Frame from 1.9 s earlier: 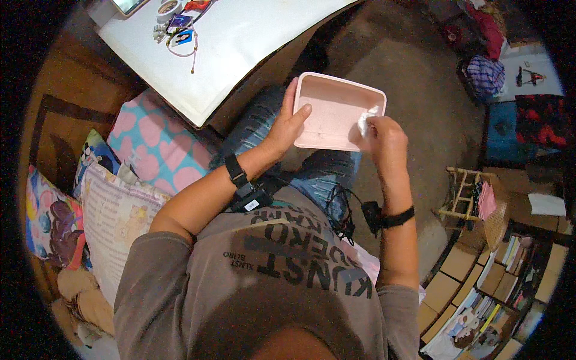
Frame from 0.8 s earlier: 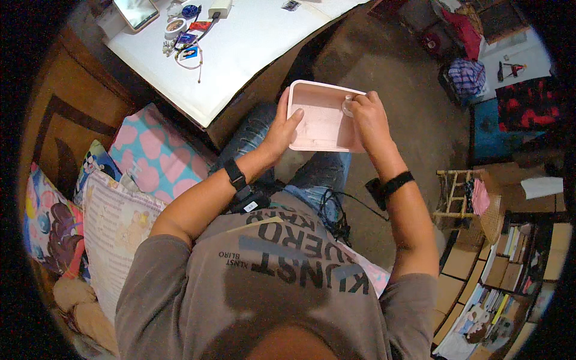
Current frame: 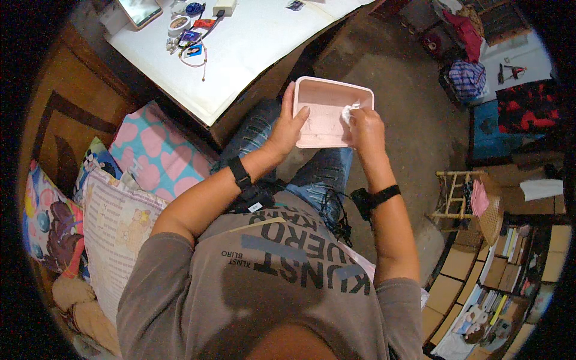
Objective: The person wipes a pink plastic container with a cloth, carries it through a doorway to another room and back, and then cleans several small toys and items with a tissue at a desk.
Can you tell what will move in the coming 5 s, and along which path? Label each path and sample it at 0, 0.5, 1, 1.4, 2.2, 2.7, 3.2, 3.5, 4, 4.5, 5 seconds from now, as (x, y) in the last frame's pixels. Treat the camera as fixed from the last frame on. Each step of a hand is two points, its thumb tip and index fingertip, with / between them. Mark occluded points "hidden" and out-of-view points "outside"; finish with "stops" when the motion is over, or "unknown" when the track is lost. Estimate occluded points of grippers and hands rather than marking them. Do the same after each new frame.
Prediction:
pink rectangular plastic container: (333, 112) (330, 113) (334, 117) (337, 121) (333, 114) (351, 102) (363, 95) (382, 81) (431, 52) (444, 30) (443, 15)
crumpled white wipe: (349, 112) (323, 108) (315, 105) (319, 108) (346, 112) (363, 96) (363, 84) (416, 70) (471, 61) (462, 35) (461, 21)
right hand: (347, 118)/(351, 114) (328, 113)/(328, 107) (324, 105)/(322, 99) (324, 108)/(321, 99) (356, 118)/(350, 104) (359, 107)/(362, 97) (368, 87)/(366, 83) (417, 75)/(416, 64) (472, 64)/(472, 56) (464, 36)/(461, 33) (464, 22)/(459, 20)

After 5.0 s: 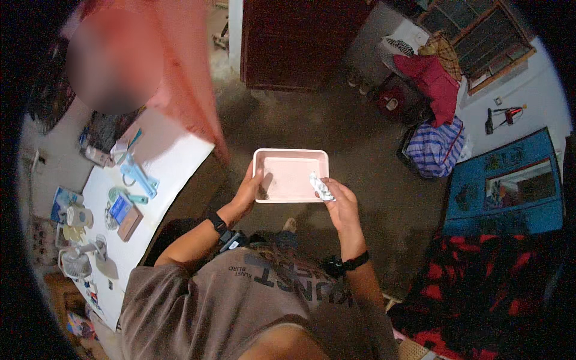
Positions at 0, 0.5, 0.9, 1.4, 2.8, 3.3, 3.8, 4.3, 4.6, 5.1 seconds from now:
pink rectangular plastic container: (291, 175) (305, 113) (285, 54) (226, 29) outside outside outside outside outside outside
crumpled white wipe: (321, 188) (348, 116) (335, 72) (263, 17) outside outside outside outside outside outside
left hand: (263, 170)/(261, 156) (281, 108)/(277, 104) (263, 53)/(257, 55) (210, 33)/(217, 37) outside/(156, 2) outside outside outside outside outside
right hand: (331, 186)/(323, 181) (350, 114)/(349, 108) (336, 69)/(334, 70) (261, 15)/(259, 12) outside outside outside outside outside outside

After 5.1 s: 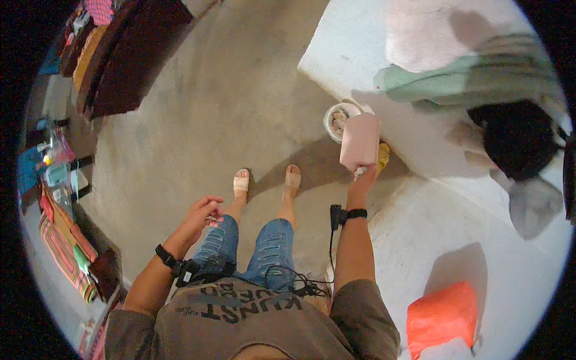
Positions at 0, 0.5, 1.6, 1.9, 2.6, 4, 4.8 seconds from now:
pink rectangular plastic container: (360, 141) (344, 134) (139, 276) (125, 306) (124, 334) (132, 347) (127, 349)
crumpled white wipe: (359, 172) (350, 157) (165, 294) (137, 310) (109, 325) (121, 342) (126, 349)
left hand: (216, 202)/(224, 203) (245, 221)/(250, 221) (142, 288)/(147, 275) (131, 312)/(133, 304) (128, 341)/(130, 337) (136, 352)/(137, 350) (132, 354)/(132, 352)
right hand: (376, 162)/(368, 161) (362, 149)/(358, 149) (160, 291)/(156, 286) (139, 317)/(135, 315) (109, 327)/(109, 325) (120, 341)/(121, 342) (124, 348)/(124, 348)

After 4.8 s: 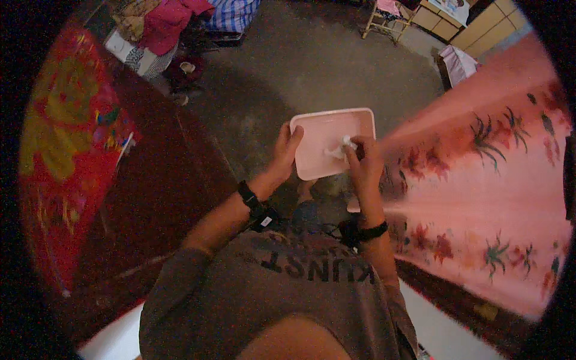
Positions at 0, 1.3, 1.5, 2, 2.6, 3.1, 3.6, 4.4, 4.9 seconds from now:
pink rectangular plastic container: (332, 142) (421, 34) (430, 34) (463, 49) (487, 76) (500, 72) (499, 69) (499, 67) (495, 69)
crumpled white wipe: (342, 148) (430, 48) (436, 40) (468, 48) (484, 60) (493, 64) (499, 72) (497, 63) (496, 82)
left hand: (299, 130)/(302, 128) (407, 21)/(408, 25) (418, 24)/(418, 26) (456, 40)/(458, 39) (477, 64)/(483, 64) (489, 65)/(497, 66) (492, 65)/(499, 66) (493, 64)/(500, 65) (494, 66)/(495, 69)
right hand: (351, 151)/(355, 144) (408, 27)/(410, 24) (433, 39)/(435, 37) (471, 52)/(473, 50) (486, 65)/(489, 63) (493, 67)/(496, 66) (501, 74)/(504, 74) (495, 65)/(499, 63) (497, 83)/(499, 85)

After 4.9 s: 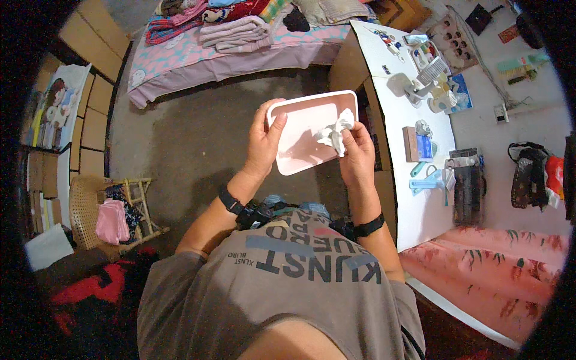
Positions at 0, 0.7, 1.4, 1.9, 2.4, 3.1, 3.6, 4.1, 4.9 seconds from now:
pink rectangular plastic container: (311, 130) (320, 108) (355, 56) (376, 61) (381, 50) stops
crumpled white wipe: (336, 132) (348, 100) (375, 64) (385, 61) (384, 52) (382, 41) (377, 44) (369, 45) (375, 49)
small white desk fan: (428, 78) (428, 78) (428, 78) (428, 78) (428, 78) (428, 78) (428, 78) (425, 92) (445, 129)
left hand: (285, 115)/(284, 105) (301, 88)/(302, 87) (345, 38)/(345, 41) (373, 44)/(372, 46) (378, 39)/(380, 40) (378, 39)/(378, 39) (375, 40)/(373, 41) (367, 40)/(366, 41) (373, 43)/(371, 44)
right hand: (342, 132)/(343, 125) (350, 101)/(349, 97) (380, 66)/(378, 65) (387, 61)/(387, 63) (385, 52)/(386, 53) (391, 44)/(389, 47) (406, 95)/(410, 103) (421, 109)/(421, 112) (434, 129)/(439, 135)

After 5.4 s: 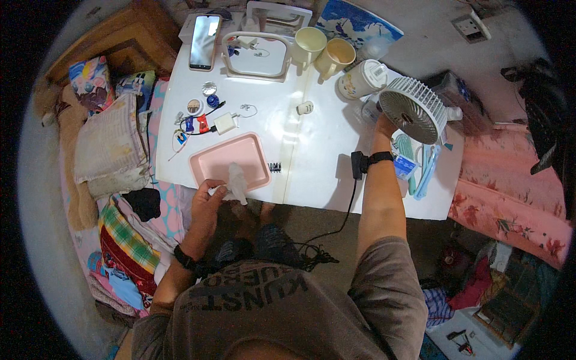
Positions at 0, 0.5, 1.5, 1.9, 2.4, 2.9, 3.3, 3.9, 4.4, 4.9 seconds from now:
crumpled white wipe: (235, 184) (232, 168) (228, 182) (220, 177) (219, 182) (235, 179) (235, 179) (228, 182) (227, 201) (244, 161)
left hand: (223, 188)/(225, 185) (219, 174)/(222, 171) (191, 182)/(193, 179) (184, 172)/(192, 168) (184, 169)/(195, 166) (212, 182)/(219, 175) (214, 182)/(220, 170) (211, 199)/(208, 185) (214, 207)/(210, 203) (196, 179)/(189, 168)
right hand: (379, 103)/(390, 99) (366, 141)/(368, 135) (264, 161)/(263, 157) (246, 176)/(255, 151) (249, 171)/(246, 168) (249, 167)/(247, 162) (257, 167)/(253, 159) (252, 186)/(255, 165) (242, 197)/(248, 198) (251, 170)/(245, 158)

